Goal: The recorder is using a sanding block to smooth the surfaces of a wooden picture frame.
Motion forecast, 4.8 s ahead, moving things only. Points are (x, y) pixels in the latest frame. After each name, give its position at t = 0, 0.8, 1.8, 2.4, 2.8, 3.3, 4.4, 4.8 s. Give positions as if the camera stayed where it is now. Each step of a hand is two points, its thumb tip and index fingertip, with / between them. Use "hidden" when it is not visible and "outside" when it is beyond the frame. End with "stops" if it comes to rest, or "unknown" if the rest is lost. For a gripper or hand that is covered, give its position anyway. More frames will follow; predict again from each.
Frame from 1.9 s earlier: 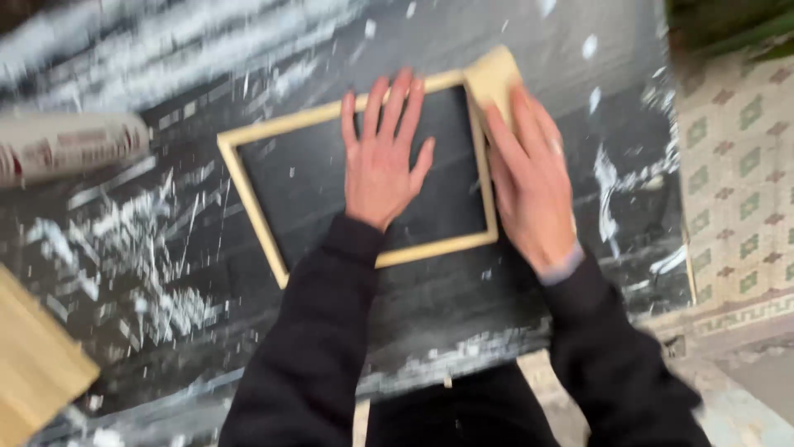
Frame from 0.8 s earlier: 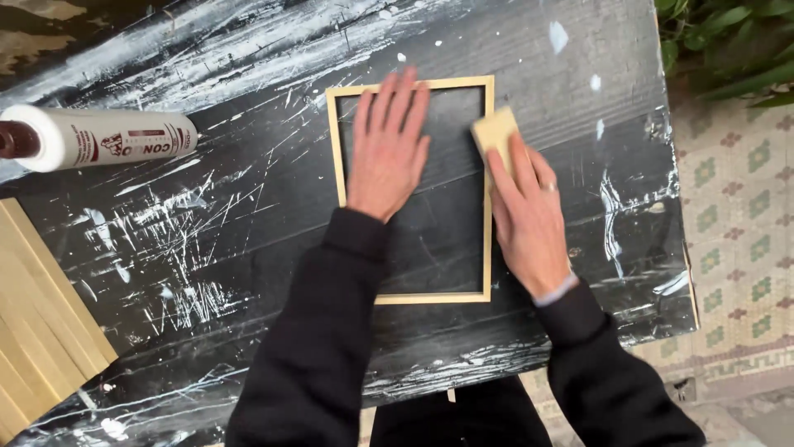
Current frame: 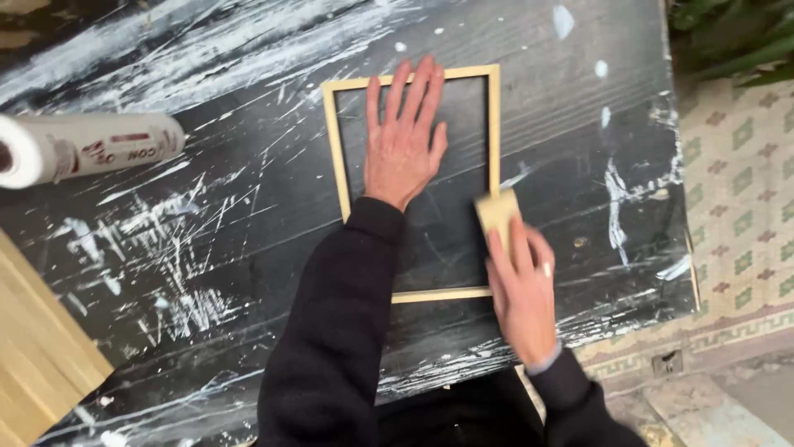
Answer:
wooden sanding block: (512, 258) (501, 199) (499, 185) (505, 203) (506, 156) (510, 206) (509, 147) (516, 159)
right hand: (491, 266)/(493, 230) (483, 213)/(486, 171) (473, 209)/(481, 168) (477, 212)/(485, 165) (481, 187)/(492, 141) (486, 218)/(487, 174) (488, 184)/(490, 137) (492, 174)/(494, 126)

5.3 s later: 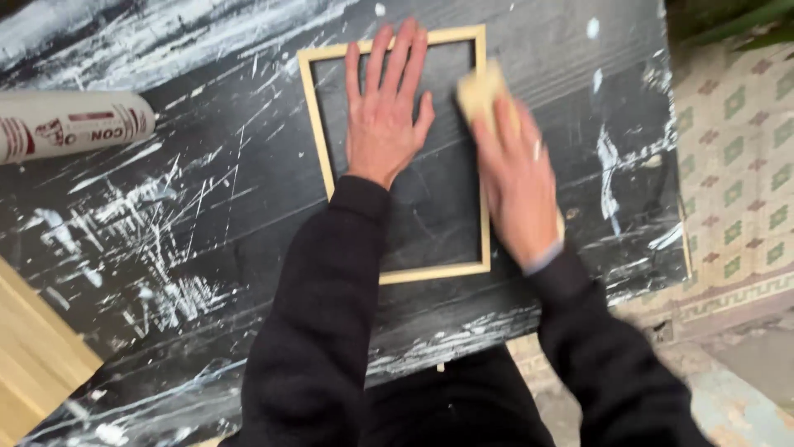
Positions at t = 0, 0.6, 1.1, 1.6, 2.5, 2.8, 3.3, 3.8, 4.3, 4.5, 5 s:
light wooden picture frame: (399, 155) (401, 152) (403, 159) (400, 160) (401, 150) (403, 159) (401, 151) (412, 146) (424, 127) (424, 127) (416, 132)
wooden sanding block: (509, 143) (509, 245) (504, 224) (491, 106) (501, 114) (498, 214) (630, 226) (621, 241) (625, 250) (617, 256) (606, 253)
left hand: (430, 96)/(421, 32) (424, 89)/(412, 24) (423, 91)/(412, 26) (423, 99)/(416, 37) (426, 99)/(417, 37) (424, 98)/(417, 36) (423, 95)/(412, 27) (444, 109)/(486, 64) (449, 170)/(491, 122) (468, 83)/(511, 29) (468, 175)/(500, 165)
right hand: (486, 163)/(479, 113) (488, 254)/(484, 221) (479, 216)/(477, 180) (470, 141)/(469, 92) (481, 151)/(478, 105) (478, 228)/(473, 192) (606, 241)/(636, 211) (600, 249)/(623, 216) (599, 261)/(625, 228) (593, 268)/(616, 234) (584, 266)/(603, 233)

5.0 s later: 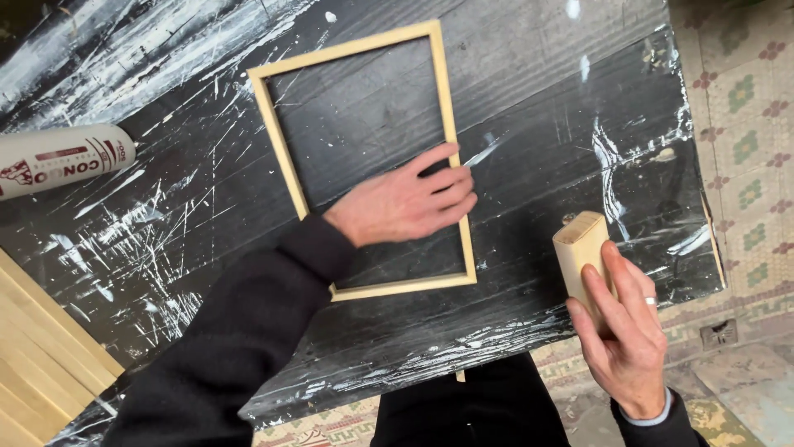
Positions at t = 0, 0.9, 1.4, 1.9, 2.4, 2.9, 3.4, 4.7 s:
light wooden picture frame: (372, 165) (370, 190) (366, 190) (362, 188) (369, 194) stops
wooden sanding block: (593, 288) (522, 172) (522, 204) (519, 256) (520, 182) (519, 275) (517, 188) (519, 280)
left hand: (440, 203)/(472, 192) (397, 140)/(431, 94) (417, 155)/(438, 102) (414, 153)/(435, 100) (417, 161)/(439, 107) (417, 161)/(437, 104) (419, 164)/(438, 111) (416, 160)/(436, 104)
right hand: (570, 302)/(587, 267) (499, 192)/(487, 145) (497, 224)/(489, 178) (495, 259)/(489, 224) (489, 192)/(484, 144) (496, 268)/(486, 230) (489, 196)/(485, 153) (496, 276)/(489, 240)

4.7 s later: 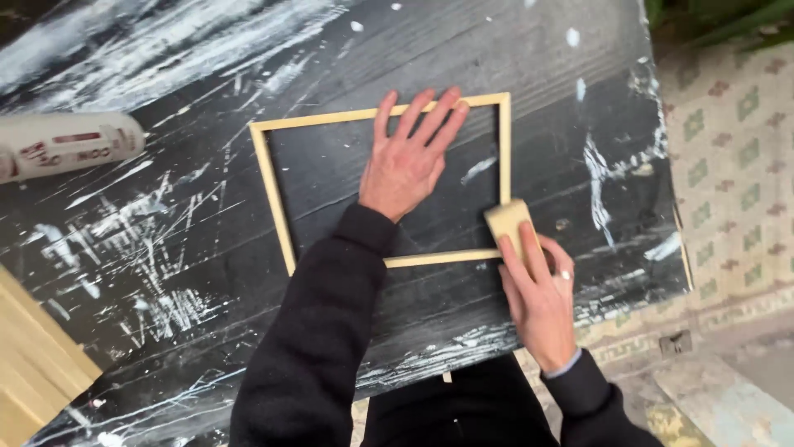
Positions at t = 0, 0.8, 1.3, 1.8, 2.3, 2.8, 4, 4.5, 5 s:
light wooden picture frame: (390, 185) (391, 188) (390, 185) (391, 185) (387, 179) (382, 201) (451, 217) (452, 223) (463, 227)
wooden sanding block: (532, 269) (524, 194) (528, 187) (533, 269) (532, 226) (639, 295) (448, 232) (430, 231) (452, 236)
left hand: (435, 156)/(463, 102) (436, 155)/(462, 105) (436, 152)/(462, 102) (437, 155)/(463, 101) (434, 147)/(460, 94) (290, 241)/(247, 217) (375, 381)/(328, 367) (363, 368)/(329, 350) (366, 365)/(335, 353)
right hand: (509, 267)/(506, 232) (502, 210)/(502, 171) (501, 191)/(505, 150) (512, 266)/(511, 233) (507, 236)/(502, 201) (637, 288)/(667, 244) (438, 258)/(410, 226) (433, 255)/(398, 230) (442, 253)/(408, 234)

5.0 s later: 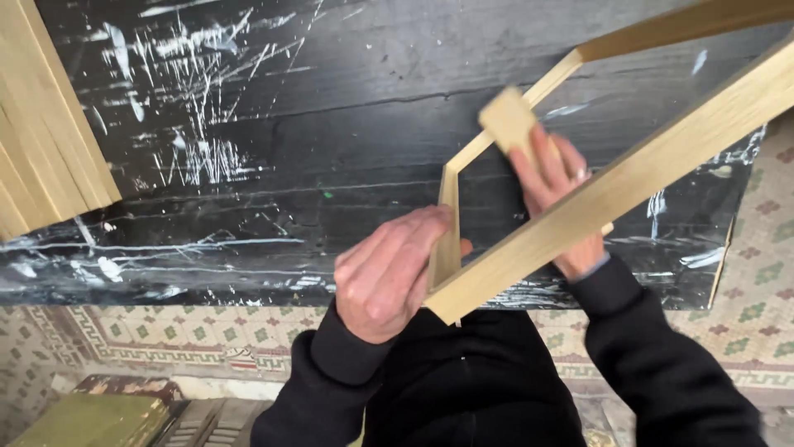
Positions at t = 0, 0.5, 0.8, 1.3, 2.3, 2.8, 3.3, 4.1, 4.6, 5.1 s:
light wooden picture frame: (595, 143) (587, 138) (592, 136) (595, 134) (598, 148) (605, 149) (604, 160) (605, 150) (609, 171) (602, 159)
wooden sanding block: (543, 168) (500, 188) (501, 189) (568, 125) (492, 169) (516, 154) (528, 171) (497, 185) (570, 153) (502, 189)
left hand: (455, 238)/(438, 210) (457, 235)/(437, 206) (458, 235)/(438, 207) (463, 237)/(444, 205) (457, 234)/(444, 205) (459, 233)/(448, 206) (468, 228)/(450, 205) (470, 228)/(455, 200) (470, 238)/(454, 204) (475, 236)/(457, 202)
right hand: (520, 184)/(499, 150) (507, 198)/(482, 166) (505, 194)/(482, 162) (531, 150)/(519, 108) (496, 197)/(476, 159) (500, 192)/(480, 149) (503, 196)/(489, 158) (506, 202)/(487, 167) (539, 191)/(525, 148) (512, 211)/(490, 177)

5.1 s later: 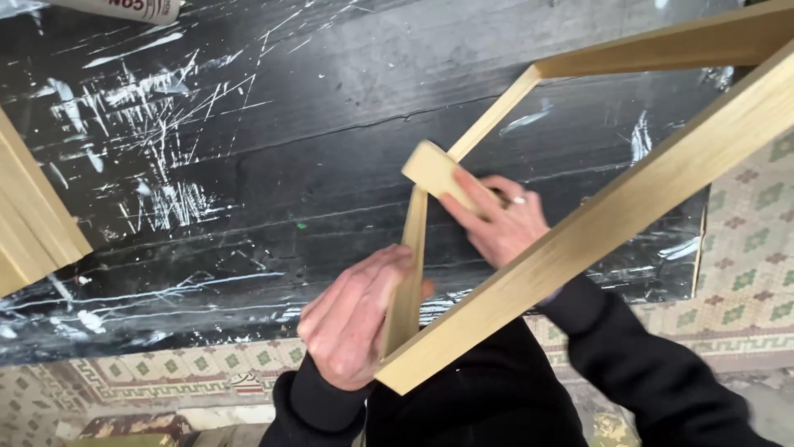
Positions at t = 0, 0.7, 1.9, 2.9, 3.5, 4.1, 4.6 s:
light wooden picture frame: (558, 176) (564, 160) (564, 172) (538, 165) (394, 57) (337, 44) (325, 51)
wooden sanding block: (474, 201) (497, 187) (558, 132) (511, 152) (564, 118) (551, 107) (609, 154)
left hand: (433, 280)/(405, 253) (428, 275)/(400, 248) (426, 280)/(399, 253) (422, 286)/(395, 257) (337, 214)/(317, 199) (279, 181)/(266, 162) (274, 182)/(263, 163)
right hand: (487, 220)/(459, 192) (508, 208)/(477, 176) (528, 168)/(507, 126) (520, 180)/(491, 136) (542, 155)/(523, 110) (532, 148)/(504, 101) (583, 187)/(563, 143)

